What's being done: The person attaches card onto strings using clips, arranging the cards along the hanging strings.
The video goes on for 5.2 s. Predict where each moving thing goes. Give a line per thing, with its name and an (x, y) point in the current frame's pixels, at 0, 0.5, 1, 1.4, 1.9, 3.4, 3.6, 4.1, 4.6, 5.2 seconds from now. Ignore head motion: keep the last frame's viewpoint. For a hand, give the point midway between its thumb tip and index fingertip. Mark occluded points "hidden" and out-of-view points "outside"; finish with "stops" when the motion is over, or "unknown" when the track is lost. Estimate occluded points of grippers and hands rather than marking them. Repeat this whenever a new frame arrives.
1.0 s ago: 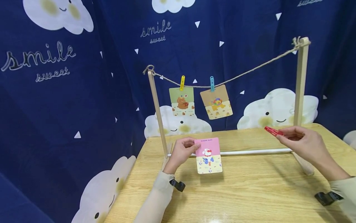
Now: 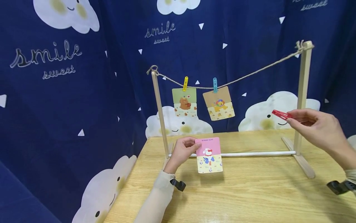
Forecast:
pink cartoon card: (209, 155) (208, 154) (209, 152) (210, 150) (215, 145) (235, 124) (239, 122) (248, 117) (253, 112) (252, 110)
red clothespin: (282, 115) (288, 103) (289, 95) (291, 90) (291, 83) (294, 52) (294, 50) (288, 47) (278, 50) (266, 56)
left hand: (202, 144) (201, 143) (201, 142) (203, 139) (208, 135) (228, 114) (231, 112) (241, 105) (245, 101) (245, 97)
right hand: (289, 118) (295, 106) (297, 96) (299, 89) (301, 80) (307, 48) (306, 46) (299, 42) (286, 44) (272, 51)

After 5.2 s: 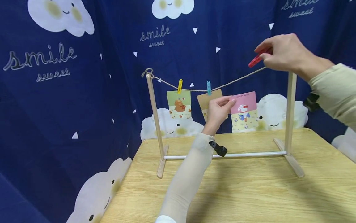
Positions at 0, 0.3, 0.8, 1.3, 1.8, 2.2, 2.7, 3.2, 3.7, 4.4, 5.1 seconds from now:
pink cartoon card: (244, 111) (244, 110) (249, 108) (252, 107) (252, 107) (250, 104) stops
red clothespin: (256, 61) (255, 63) (251, 66) (251, 68) (251, 71) (249, 74) (249, 76) (249, 77) stops
left hand: (237, 99) (237, 98) (240, 96) (245, 95) (245, 95) (242, 93) (241, 91) (241, 90) (242, 90) (242, 92) (238, 96)
right hand: (262, 55) (259, 57) (258, 61) (258, 64) (257, 67) (254, 68) (253, 68) (252, 71) (253, 73) stops

